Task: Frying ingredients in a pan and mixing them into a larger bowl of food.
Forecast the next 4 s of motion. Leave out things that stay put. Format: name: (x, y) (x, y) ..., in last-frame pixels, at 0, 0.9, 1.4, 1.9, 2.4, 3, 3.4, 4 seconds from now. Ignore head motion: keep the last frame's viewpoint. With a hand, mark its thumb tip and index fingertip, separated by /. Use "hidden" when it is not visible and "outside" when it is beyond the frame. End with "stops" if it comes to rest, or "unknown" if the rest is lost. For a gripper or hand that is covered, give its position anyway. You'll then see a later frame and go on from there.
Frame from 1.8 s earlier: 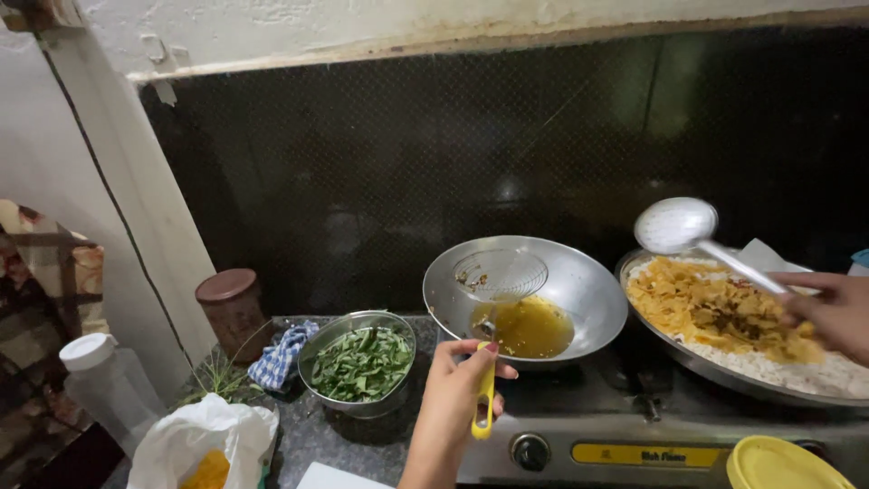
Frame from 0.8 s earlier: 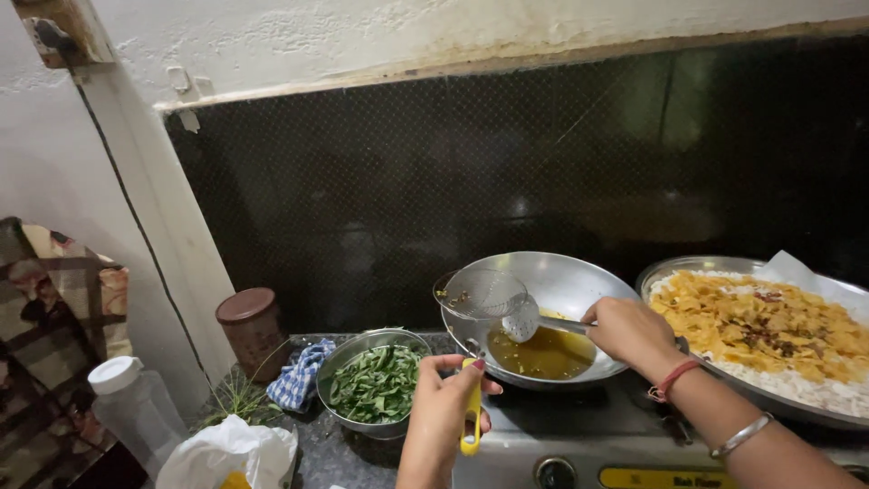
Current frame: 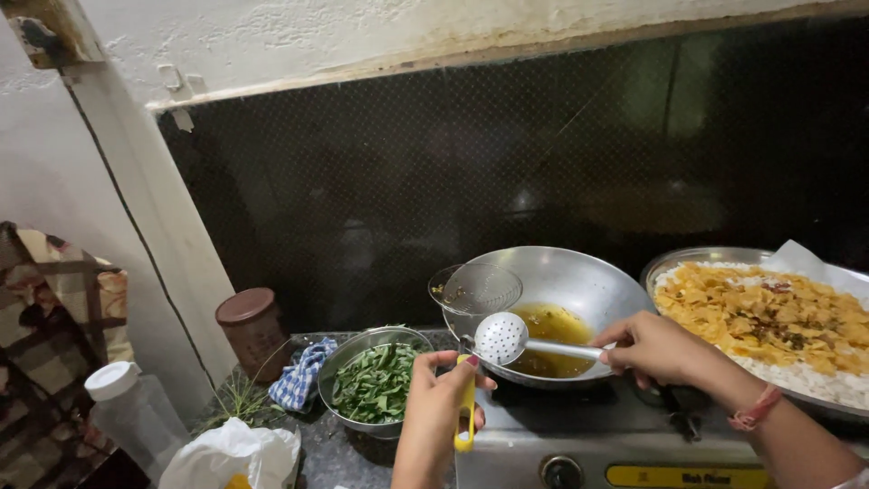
perforated steel skimmer spoon: (540, 346) (524, 340) (554, 320) (580, 259) (598, 327) (592, 343) (568, 332) (539, 320)
right hand: (603, 356)/(592, 348) (577, 352)/(566, 347) (609, 340)/(595, 335) (635, 291)/(628, 272) (644, 337)/(636, 328) (627, 345)/(626, 345) (602, 335)/(604, 335) (577, 327)/(575, 320)

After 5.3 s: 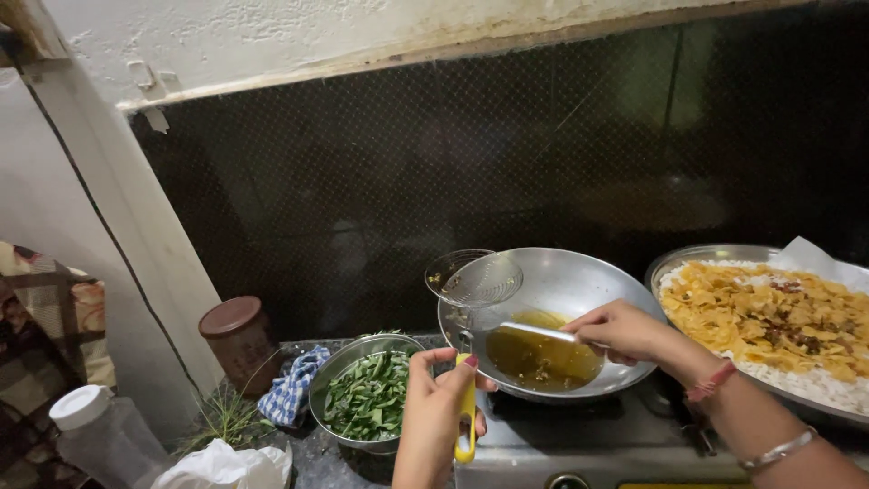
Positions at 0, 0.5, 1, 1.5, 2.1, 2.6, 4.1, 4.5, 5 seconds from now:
wire strainer with yellow handle: (470, 307) (480, 318) (487, 320) (477, 316) (476, 319) (480, 321) (467, 314) (493, 317) (491, 309)
perforated steel skimmer spoon: (524, 327) (597, 258) (602, 268) (585, 335) (583, 348) (625, 373) (591, 336) (587, 267) (621, 324)
left hand: (470, 358)/(455, 355) (481, 371)/(463, 365) (487, 374)/(468, 369) (476, 372)/(458, 366) (475, 376)/(458, 370) (479, 377)/(460, 370) (468, 369)/(448, 364) (485, 378)/(466, 370) (484, 374)/(463, 368)
right hand: (579, 337)/(562, 335) (653, 296)/(650, 283) (665, 300)/(660, 281) (662, 344)/(644, 324) (665, 343)/(639, 333) (724, 368)/(702, 362) (675, 351)/(658, 349) (672, 304)/(666, 288) (693, 346)/(693, 336)

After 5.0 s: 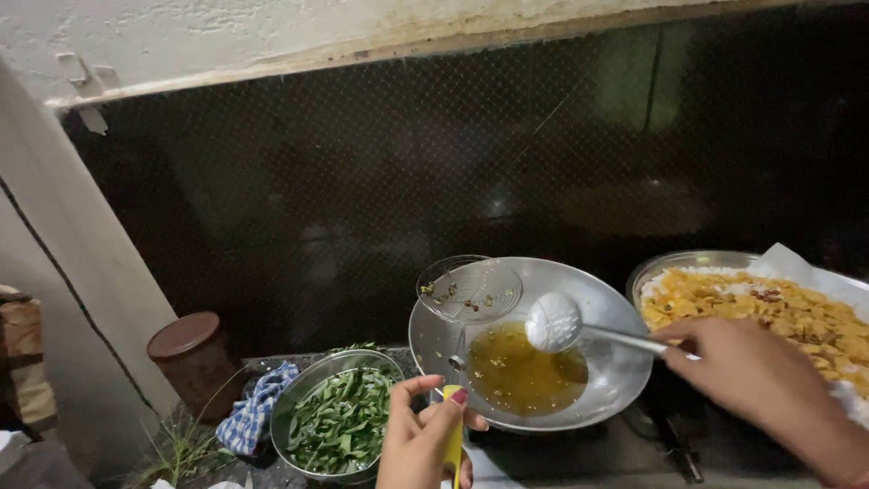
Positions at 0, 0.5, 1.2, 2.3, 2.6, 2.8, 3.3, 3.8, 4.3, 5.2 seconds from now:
perforated steel skimmer spoon: (597, 333) (548, 354) (523, 365) (568, 360) (552, 367) (551, 374) (562, 363) (530, 352) (531, 377) (562, 351)
right hand: (669, 357)/(668, 344) (602, 368)/(593, 355) (585, 377)/(575, 357) (641, 371)/(623, 354) (637, 378)/(622, 367) (641, 387)/(625, 377) (650, 393)/(636, 380) (591, 369)/(579, 349) (620, 398)/(606, 382) (648, 365)/(627, 361)

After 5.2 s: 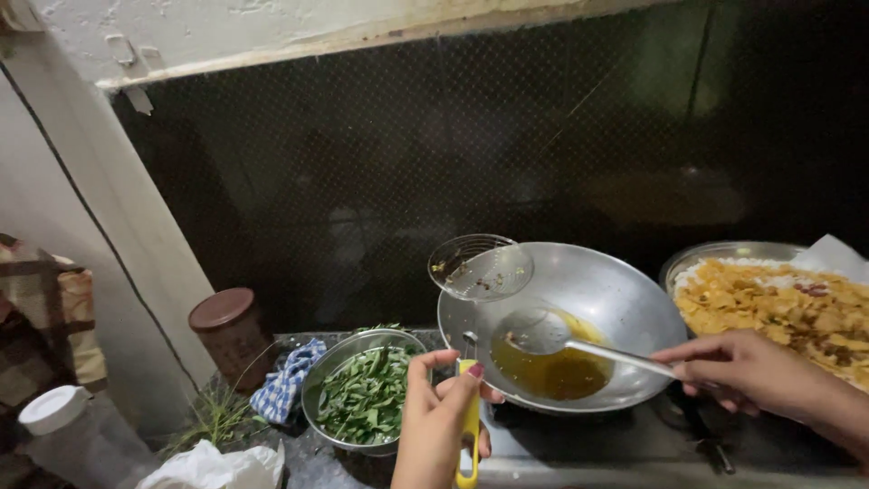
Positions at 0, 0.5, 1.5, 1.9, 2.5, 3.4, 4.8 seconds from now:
wire strainer with yellow handle: (477, 302) (506, 317) (483, 316) (482, 316) (477, 316) (473, 311) (485, 318)
perforated steel skimmer spoon: (587, 348) (608, 272) (572, 341) (553, 339) (552, 341) (555, 371) (643, 329)
left hand: (472, 368)/(454, 360) (491, 380)/(471, 372) (475, 382)/(453, 372) (475, 383)/(454, 372) (469, 384)/(450, 372) (466, 374)/(447, 369) (477, 380)/(454, 376)
right hand: (677, 367)/(655, 361) (687, 314)/(685, 295) (621, 352)/(610, 342) (606, 346)/(592, 338) (603, 352)/(593, 342) (629, 379)/(611, 372) (703, 350)/(706, 332)

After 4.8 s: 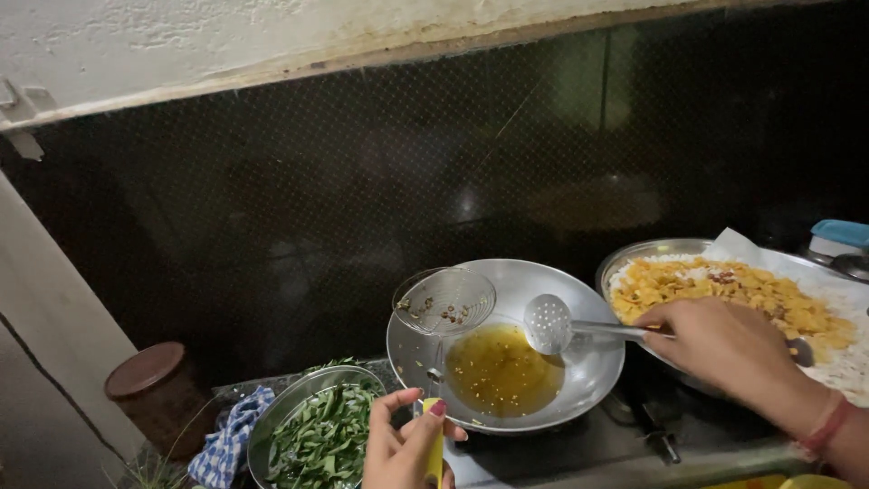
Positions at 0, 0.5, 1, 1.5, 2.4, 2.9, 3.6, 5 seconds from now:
wire strainer with yellow handle: (440, 336) (437, 338) (436, 341) (458, 341) (476, 346) (483, 331) (485, 337) (483, 340)
perforated steel skimmer spoon: (589, 327) (586, 346) (570, 342) (534, 274) (555, 298) (577, 281) (659, 271) (562, 335)
left hand: (437, 401)/(414, 400) (434, 406)/(414, 401) (430, 416)/(406, 403) (451, 408)/(431, 396) (464, 409)/(443, 403) (477, 407)/(453, 394) (498, 410)/(466, 411) (507, 415)/(470, 417)
right hand: (643, 340)/(643, 323) (645, 356)/(635, 342) (631, 349)/(624, 347) (604, 305)/(599, 278) (608, 358)/(602, 322) (634, 354)/(621, 308) (731, 341)/(704, 309) (614, 328)/(592, 328)

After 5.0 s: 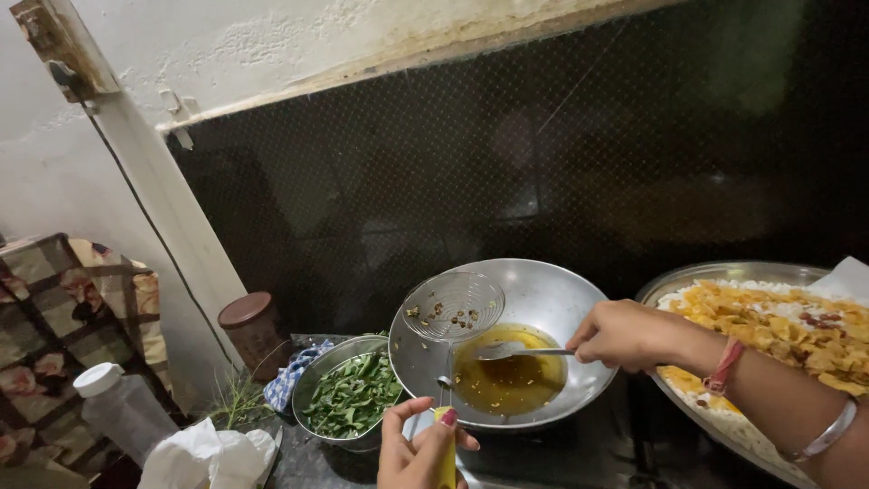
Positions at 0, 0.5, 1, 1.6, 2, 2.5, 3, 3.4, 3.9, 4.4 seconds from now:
wire strainer with yellow handle: (449, 341) (449, 345) (451, 347) (444, 350) (444, 353) (438, 359) (455, 349) (570, 301) (684, 307) (701, 316)
perforated steel skimmer spoon: (535, 352) (537, 354) (534, 348) (530, 329) (535, 315) (520, 297) (531, 268) (670, 228) (859, 317) (816, 331)
left hand: (448, 412)/(425, 406) (447, 416)/(426, 413) (449, 414)/(426, 415) (442, 422)/(420, 417) (441, 424)/(420, 419) (437, 431)/(414, 425) (451, 419)/(428, 415) (571, 373)/(541, 356) (658, 401)/(640, 363) (648, 417)/(644, 372)
right hand: (587, 357)/(574, 352) (587, 355)/(576, 351) (584, 353)/(572, 348) (577, 333)/(567, 328) (574, 326)/(565, 315) (561, 319)/(553, 305) (610, 316)/(579, 274) (768, 298)/(748, 256) outside outside

